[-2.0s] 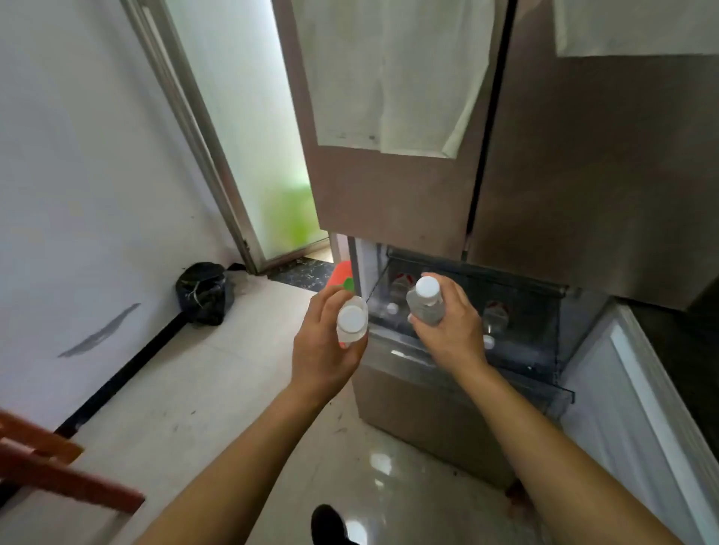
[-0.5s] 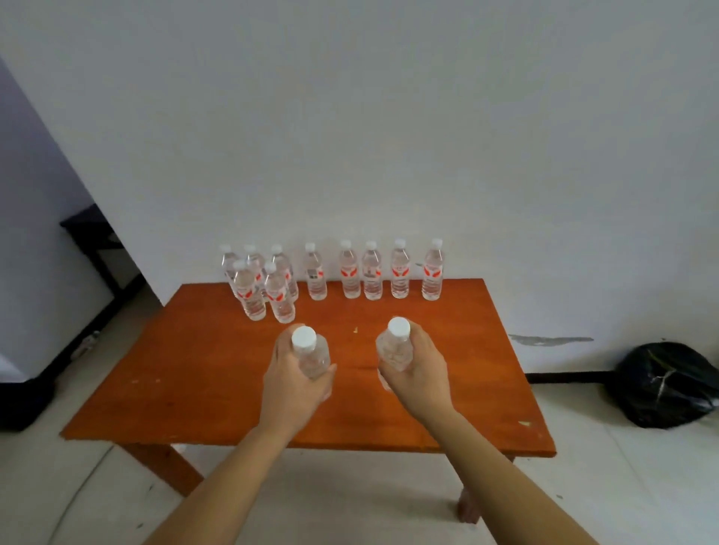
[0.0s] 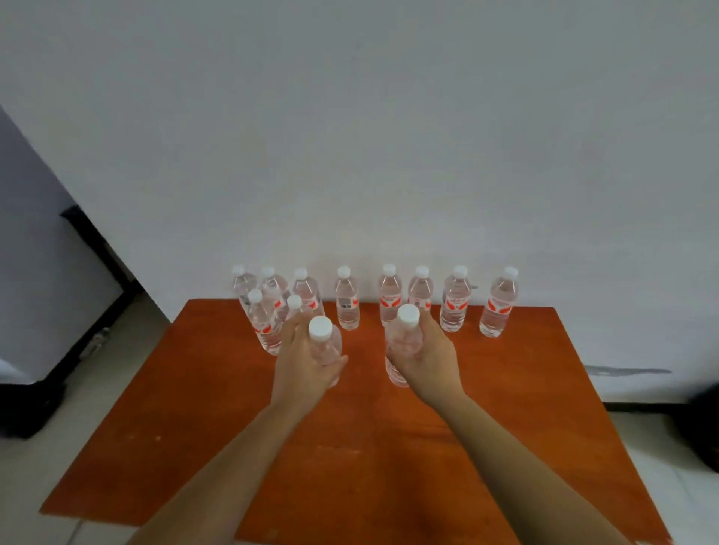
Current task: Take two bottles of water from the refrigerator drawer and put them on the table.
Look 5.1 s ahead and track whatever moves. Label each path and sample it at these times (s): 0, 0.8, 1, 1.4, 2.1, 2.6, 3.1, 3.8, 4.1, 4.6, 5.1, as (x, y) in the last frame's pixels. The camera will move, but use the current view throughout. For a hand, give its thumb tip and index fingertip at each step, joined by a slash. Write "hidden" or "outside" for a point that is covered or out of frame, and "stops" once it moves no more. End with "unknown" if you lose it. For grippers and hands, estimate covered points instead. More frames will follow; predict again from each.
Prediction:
clear water bottle with white cap and red label: (325, 347) (341, 323) (339, 324) (334, 330) stops
clear water bottle with white cap and red label: (403, 340) (383, 324) (379, 327) stops
left hand: (350, 356)/(319, 315) (350, 328)/(337, 304) (349, 330)/(336, 304) (339, 279)/(335, 269) (526, 279)/(523, 228) unknown
right hand: (386, 345)/(406, 312) (366, 319)/(381, 305) (362, 323)/(377, 307) (362, 289)/(391, 269) (605, 349)/(697, 320) unknown

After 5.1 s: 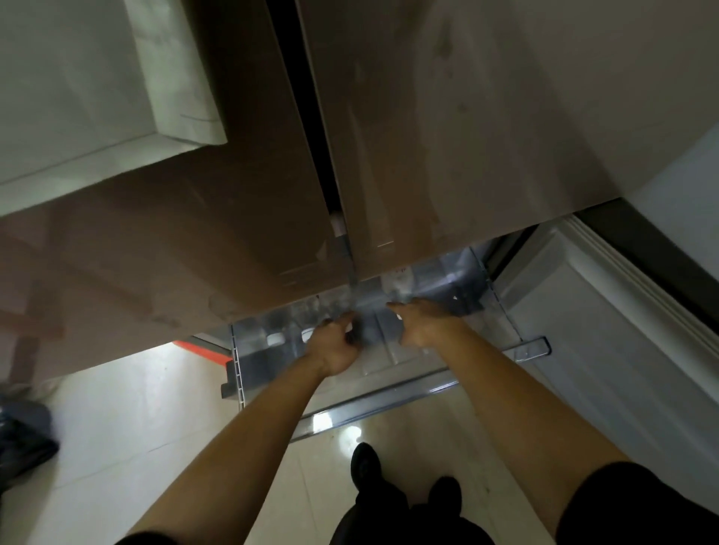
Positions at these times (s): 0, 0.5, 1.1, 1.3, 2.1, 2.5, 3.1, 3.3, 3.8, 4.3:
clear water bottle with white cap and red label: (340, 311) (337, 306) (354, 340) (354, 335) (327, 358) outside hidden hidden hidden hidden
clear water bottle with white cap and red label: (400, 292) (407, 298) (432, 325) (429, 319) (422, 320) (287, 479) hidden hidden hidden hidden
left hand: (364, 339)/(359, 314) (357, 345)/(342, 322) (374, 348)/(345, 313) (381, 361)/(341, 303) (357, 373)/(311, 333) outside unknown
right hand: (407, 336)/(385, 301) (400, 347)/(412, 327) (412, 331)/(430, 292) (407, 344)/(433, 289) (416, 355)/(410, 294) (286, 530)/(251, 475) unknown

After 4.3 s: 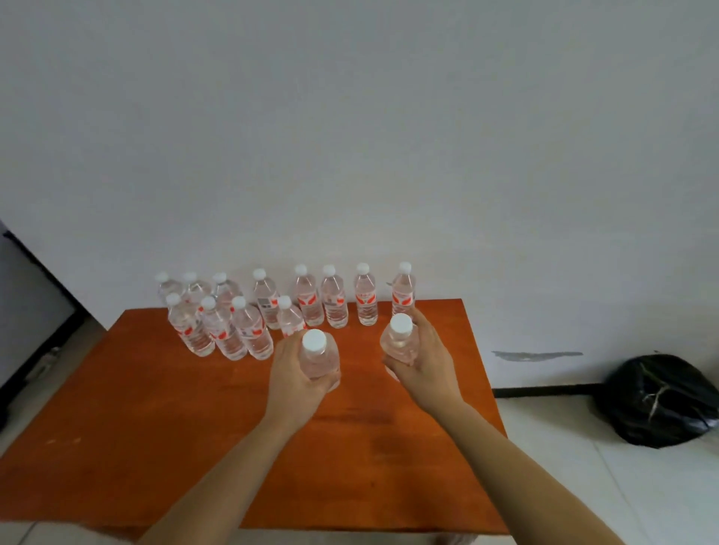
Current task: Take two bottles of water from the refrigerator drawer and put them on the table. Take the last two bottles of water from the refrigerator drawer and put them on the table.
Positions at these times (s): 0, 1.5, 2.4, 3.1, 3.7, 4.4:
clear water bottle with white cap and red label: (319, 357) (348, 318) stops
clear water bottle with white cap and red label: (400, 343) (363, 317) hidden hidden hidden hidden
left hand: (344, 376)/(315, 334) (333, 304)/(319, 281) unknown
right hand: (380, 356)/(410, 307) (381, 331)/(389, 296) unknown

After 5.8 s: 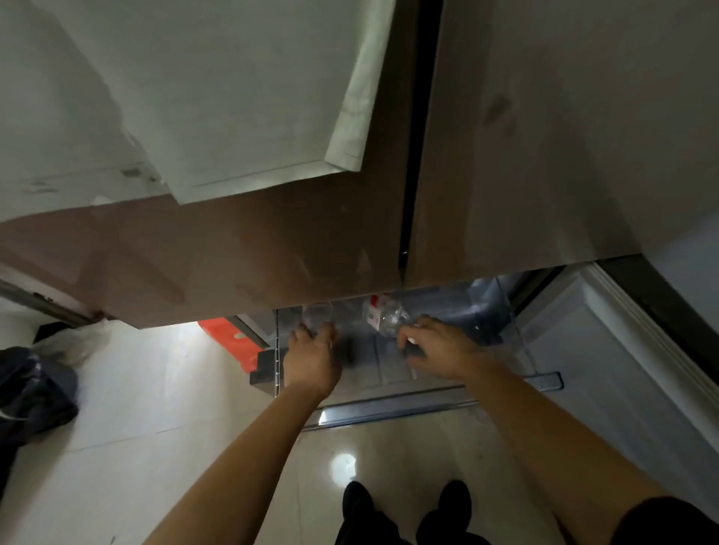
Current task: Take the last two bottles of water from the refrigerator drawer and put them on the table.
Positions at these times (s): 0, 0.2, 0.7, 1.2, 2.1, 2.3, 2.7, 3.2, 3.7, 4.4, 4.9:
clear water bottle with white cap and red label: (318, 321) (327, 321) (369, 357) (357, 357) outside hidden hidden hidden hidden hidden hidden
clear water bottle with white cap and red label: (388, 317) (404, 310) (434, 343) (434, 338) (265, 463) outside hidden hidden hidden hidden hidden
left hand: (336, 356)/(329, 335) (337, 336)/(328, 328) (386, 347)/(361, 335) (378, 369)/(355, 344) outside outside unknown
right hand: (409, 355)/(403, 347) (413, 316)/(409, 309) (418, 346)/(435, 317) (419, 359)/(441, 317) (260, 495)/(244, 425) outside unknown

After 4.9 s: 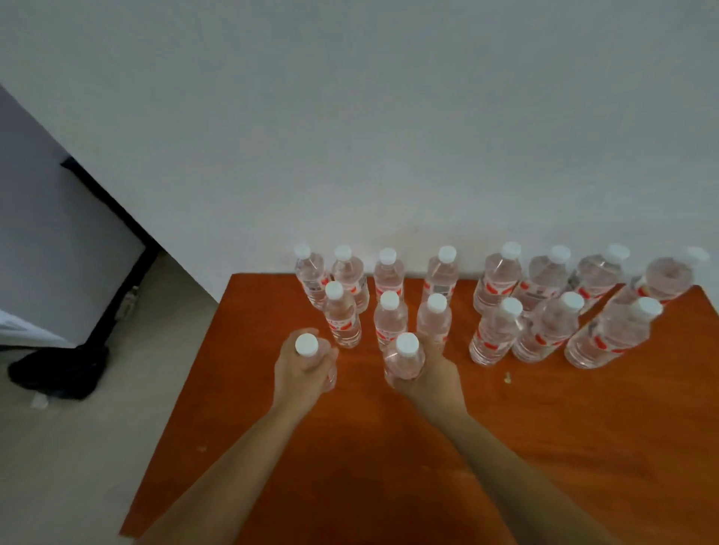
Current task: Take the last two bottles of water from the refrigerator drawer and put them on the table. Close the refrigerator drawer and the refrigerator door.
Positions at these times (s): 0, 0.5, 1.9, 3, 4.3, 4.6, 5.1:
clear water bottle with white cap and red label: (315, 358) (295, 331) outside hidden hidden hidden hidden
clear water bottle with white cap and red label: (403, 360) (346, 349) outside hidden hidden hidden hidden
left hand: (334, 350)/(317, 333) (318, 332)/(308, 316) outside unknown
right hand: (386, 377)/(406, 336) (336, 366)/(354, 335) unknown

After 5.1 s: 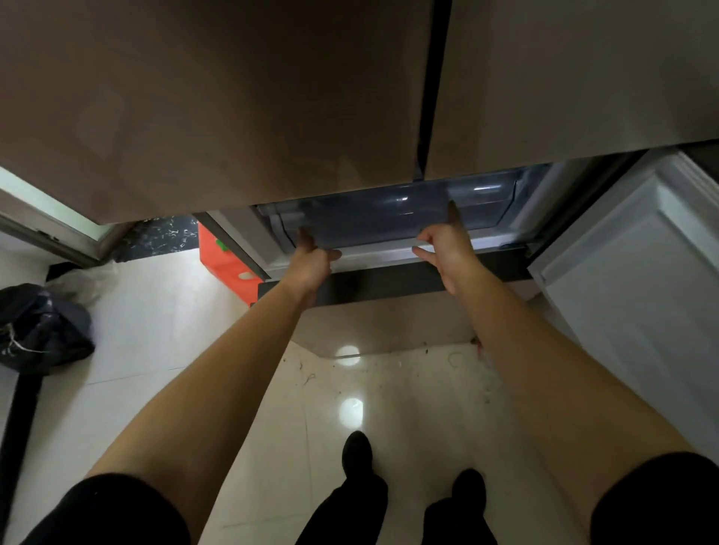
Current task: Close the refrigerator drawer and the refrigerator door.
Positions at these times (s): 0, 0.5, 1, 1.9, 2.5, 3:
clear plastic refrigerator drawer: (391, 214) (382, 216) (364, 193) (364, 193) (364, 193) hidden
brown refrigerator door with white lining: (646, 292) (646, 292) (704, 385) (468, 328) (435, 253) (420, 239)
left hand: (333, 255)/(311, 225) (394, 251)/(367, 224) outside outside (132, 419)/(191, 384) (131, 253)/(186, 256)
right hand: (423, 240)/(449, 202) (547, 268)/(570, 224) outside outside/(660, 511) (343, 379)/(400, 338) (351, 269)/(431, 222)

